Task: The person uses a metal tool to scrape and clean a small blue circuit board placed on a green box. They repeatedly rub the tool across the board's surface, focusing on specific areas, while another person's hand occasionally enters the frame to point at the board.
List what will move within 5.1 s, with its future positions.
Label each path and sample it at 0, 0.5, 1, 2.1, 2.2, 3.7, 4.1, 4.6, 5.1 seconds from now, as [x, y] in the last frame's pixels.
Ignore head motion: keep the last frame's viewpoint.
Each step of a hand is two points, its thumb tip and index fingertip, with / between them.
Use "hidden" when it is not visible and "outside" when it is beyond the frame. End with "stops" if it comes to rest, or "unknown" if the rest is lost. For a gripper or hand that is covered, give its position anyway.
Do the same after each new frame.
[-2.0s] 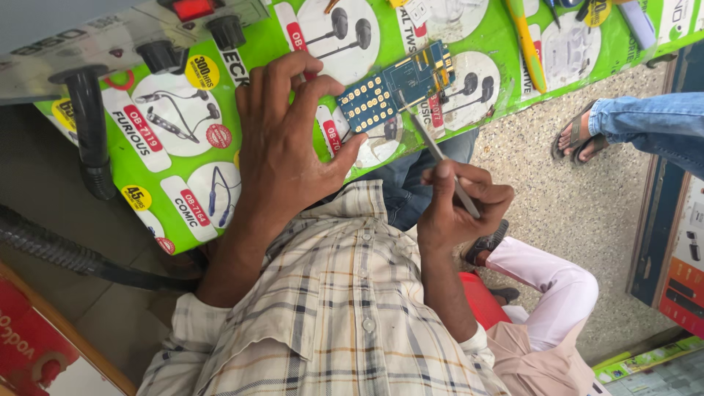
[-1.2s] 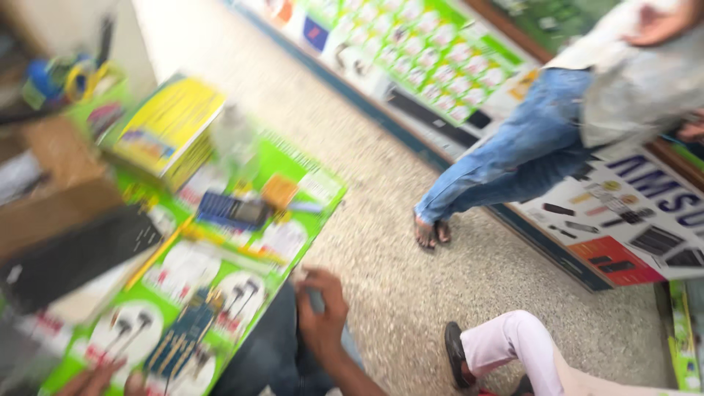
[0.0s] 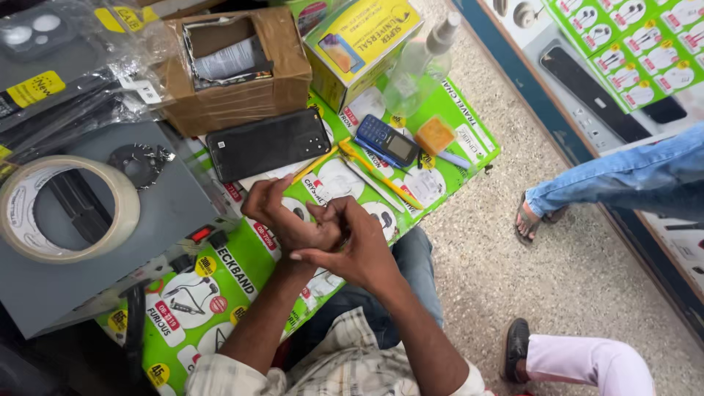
small blue circuit board: [385, 154] [385, 154] [385, 154] [385, 154] [385, 154] [385, 154] [385, 154] [385, 154] [338, 185]
metal tweezers: [374, 185] [374, 185] [374, 185] [374, 185] [374, 185] [374, 185] [374, 185] [374, 185] [386, 142]
left hand: [315, 202]/[286, 179] [351, 141]/[315, 137] [369, 117]/[326, 98] [308, 150]/[312, 91] [295, 140]/[295, 83] [319, 126]/[311, 98] [351, 142]/[351, 124] [335, 204]/[313, 163] [326, 216]/[309, 186]
right hand: [297, 260]/[330, 222] [363, 181]/[354, 158] [386, 145]/[358, 130] [307, 168]/[328, 165] [301, 174]/[317, 160] [327, 167]/[332, 160] [365, 159]/[359, 171] [409, 164]/[422, 145] [417, 170]/[424, 168]

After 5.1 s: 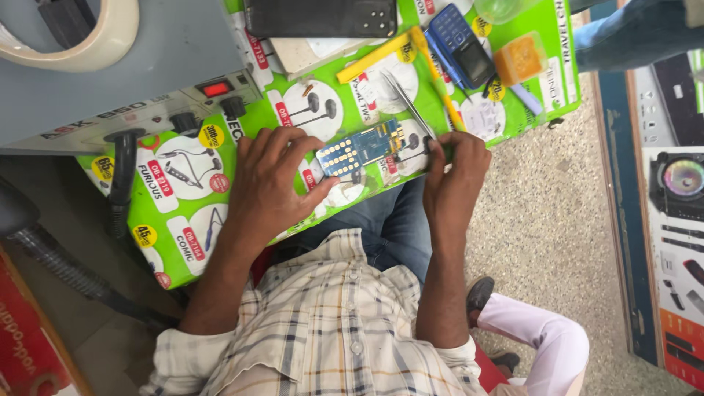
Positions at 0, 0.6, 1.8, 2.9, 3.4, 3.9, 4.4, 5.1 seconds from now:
small blue circuit board: [359, 150] [357, 140] [350, 139] [354, 139] [357, 139] [358, 138] [347, 131] [343, 133]
metal tweezers: [411, 108] [476, 175] [383, 193] [392, 194] [382, 201] [385, 200] [425, 199] [405, 201]
left hand: [333, 184]/[319, 147] [334, 177]/[323, 138] [334, 180]/[319, 139] [333, 180]/[320, 138] [335, 179]/[321, 136] [336, 178]/[320, 135] [314, 189]/[323, 176] [324, 169]/[315, 123]
right hand: [436, 145]/[443, 143] [492, 185]/[508, 189] [396, 200]/[416, 222] [393, 201]/[410, 221] [388, 205]/[404, 228] [387, 205]/[405, 224] [430, 204]/[447, 225] [415, 208]/[433, 226]

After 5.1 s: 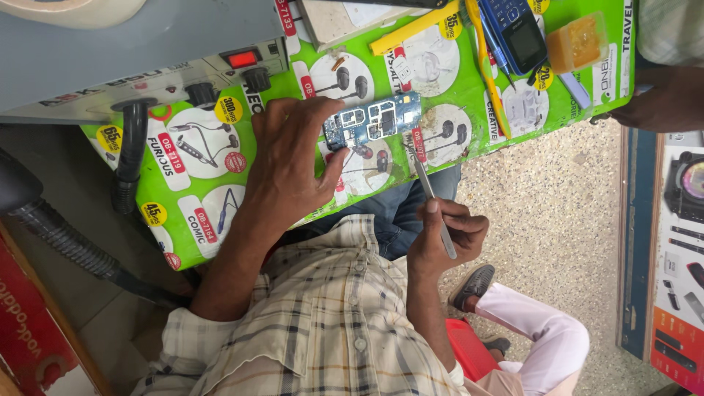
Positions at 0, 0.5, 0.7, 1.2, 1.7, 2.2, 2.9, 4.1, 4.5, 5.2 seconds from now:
metal tweezers: [431, 199] [420, 196] [425, 192] [408, 192] [401, 192] [406, 187] [412, 187] [422, 183] [418, 182] [428, 182]
right hand: [435, 203]/[453, 223] [423, 199]/[443, 218] [425, 194]/[445, 212] [408, 194]/[428, 212] [398, 192]/[414, 215] [403, 193]/[424, 207] [407, 193]/[430, 203] [415, 189]/[439, 195] [413, 189]/[437, 195] [422, 183]/[446, 195]

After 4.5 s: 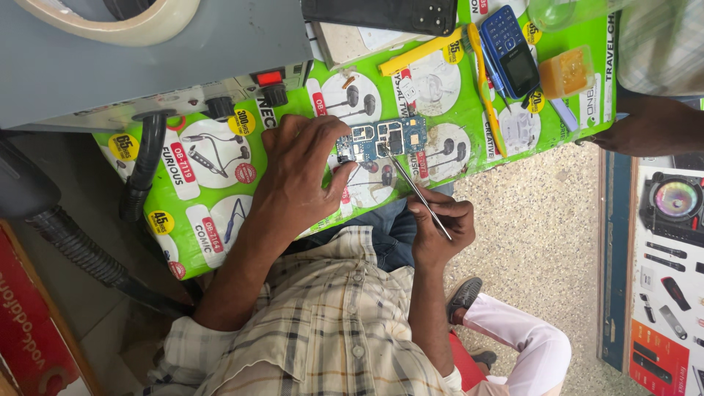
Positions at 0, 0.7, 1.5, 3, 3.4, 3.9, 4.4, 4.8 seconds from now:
metal tweezers: [419, 196] [429, 196] [422, 192] [415, 205] [396, 204] [400, 197] [409, 210] [414, 205]
right hand: [414, 202]/[437, 208] [423, 197]/[446, 209] [430, 193]/[443, 206] [409, 203]/[416, 226] [396, 216]/[407, 237] [408, 234]/[405, 219] [409, 212]/[422, 235] [412, 210]/[425, 233]

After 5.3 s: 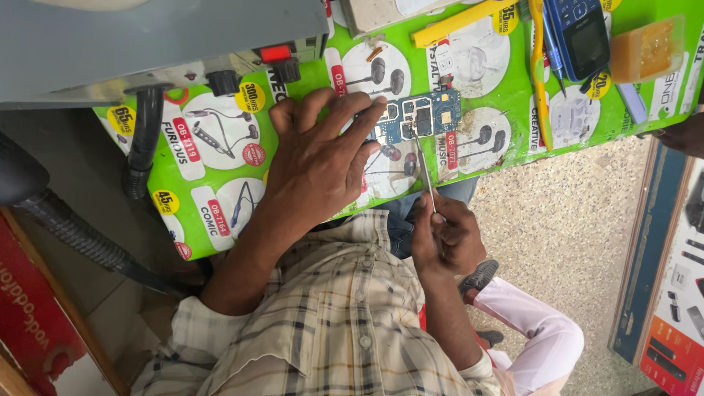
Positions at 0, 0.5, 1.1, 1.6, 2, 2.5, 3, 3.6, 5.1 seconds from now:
metal tweezers: [428, 189] [427, 183] [430, 187] [421, 190] [429, 191] [437, 202] [407, 189] [402, 191] [446, 194]
left hand: [376, 149]/[381, 104] [372, 144]/[381, 99] [371, 141]/[379, 99] [367, 142]/[379, 96] [378, 149]/[375, 69] [385, 148]/[378, 81] [372, 153]/[364, 104] stops
right hand: [430, 212]/[438, 214] [425, 188]/[435, 214] [430, 189]/[446, 215] [421, 191]/[434, 217] [426, 194]/[439, 217] [432, 205]/[447, 227] [400, 187]/[418, 213] [395, 183]/[411, 209] [444, 191]/[453, 216]

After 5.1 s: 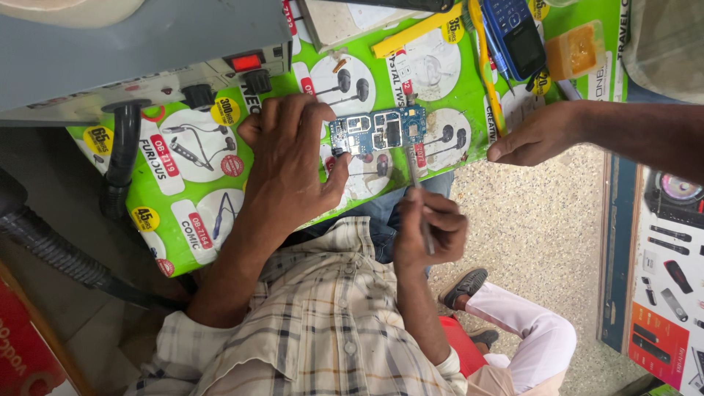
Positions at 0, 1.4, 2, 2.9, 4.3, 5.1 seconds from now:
metal tweezers: [419, 196] [411, 191] [413, 198] [403, 198] [407, 218] [414, 206]
right hand: [417, 193]/[428, 216] [408, 187]/[417, 212] [412, 201]/[420, 227] [398, 199]/[408, 220] [403, 219]/[415, 240] [410, 206]/[424, 224]

